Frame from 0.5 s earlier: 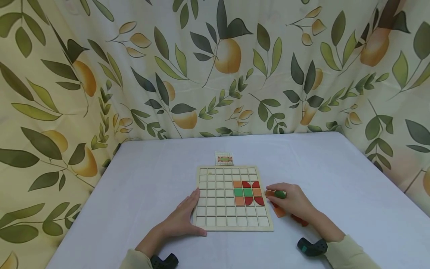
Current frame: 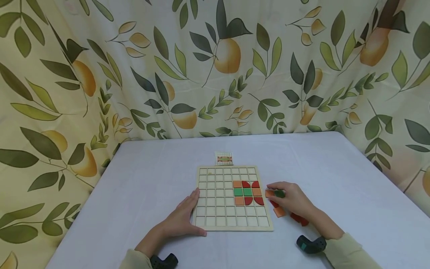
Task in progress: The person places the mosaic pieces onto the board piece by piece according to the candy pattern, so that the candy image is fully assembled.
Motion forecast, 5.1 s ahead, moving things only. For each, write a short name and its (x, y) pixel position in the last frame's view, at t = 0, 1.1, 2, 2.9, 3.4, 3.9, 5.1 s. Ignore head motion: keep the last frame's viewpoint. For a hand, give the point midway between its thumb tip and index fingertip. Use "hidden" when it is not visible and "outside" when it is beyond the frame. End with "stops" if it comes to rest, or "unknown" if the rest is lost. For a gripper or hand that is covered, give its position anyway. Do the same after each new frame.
orange square tile: (269, 194) (269, 193) (258, 189) (244, 186) (236, 183) (230, 183) (228, 183)
right hand: (275, 192) (273, 192) (263, 187) (248, 185) (240, 182) (234, 182) (233, 183)

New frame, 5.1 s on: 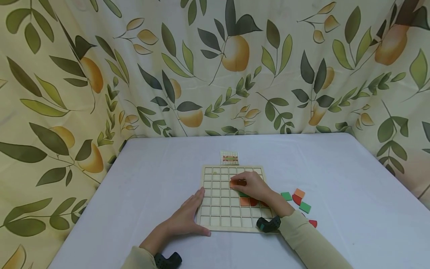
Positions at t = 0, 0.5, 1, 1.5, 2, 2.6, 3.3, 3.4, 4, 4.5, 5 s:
right hand: (238, 183) (239, 183) (245, 184) (257, 187) (266, 191) (282, 194) (292, 195) (293, 195) (292, 196) (291, 195) (285, 193)

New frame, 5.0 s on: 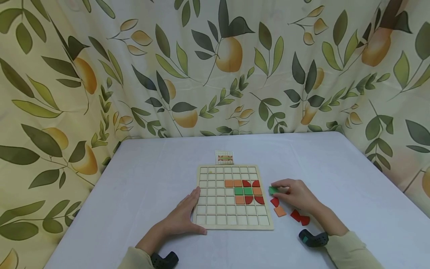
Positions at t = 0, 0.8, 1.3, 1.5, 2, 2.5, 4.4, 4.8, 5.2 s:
green square tile: (273, 191) (258, 188) (246, 189) (242, 190) (234, 190) (229, 190) stops
right hand: (279, 190) (263, 189) (251, 189) (247, 189) (239, 188) (235, 190) (242, 188) (254, 185) (264, 186)

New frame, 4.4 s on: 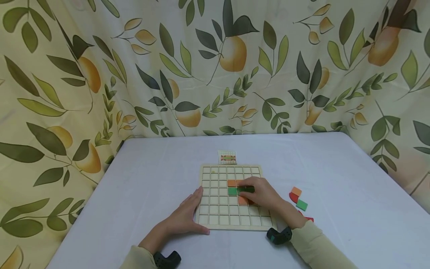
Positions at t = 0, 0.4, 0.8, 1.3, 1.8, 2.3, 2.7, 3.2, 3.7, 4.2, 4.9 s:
right hand: (245, 189) (257, 186) (268, 187) (281, 186) (295, 188) (297, 189) (298, 189) (303, 190) (304, 192) (304, 190) (297, 187)

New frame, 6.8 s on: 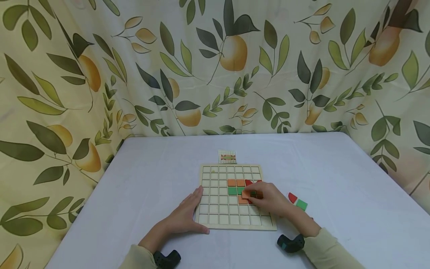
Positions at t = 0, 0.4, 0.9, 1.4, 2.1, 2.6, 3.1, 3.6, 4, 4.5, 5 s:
orange square tile: (246, 194) (238, 197) (234, 199) stops
right hand: (252, 195) (245, 198) (240, 200) (239, 199) (246, 198) (263, 195) (286, 193) (295, 196) stops

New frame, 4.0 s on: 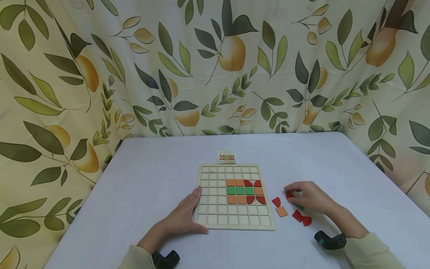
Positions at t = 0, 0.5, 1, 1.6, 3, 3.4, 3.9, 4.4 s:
red quarter-circle tile: (290, 195) (289, 194) (288, 195) (271, 190) (235, 185) (226, 185) (223, 183) (223, 183)
right hand: (292, 196) (294, 195) (294, 195) (278, 190) (241, 184) (233, 184) (229, 182) (229, 182)

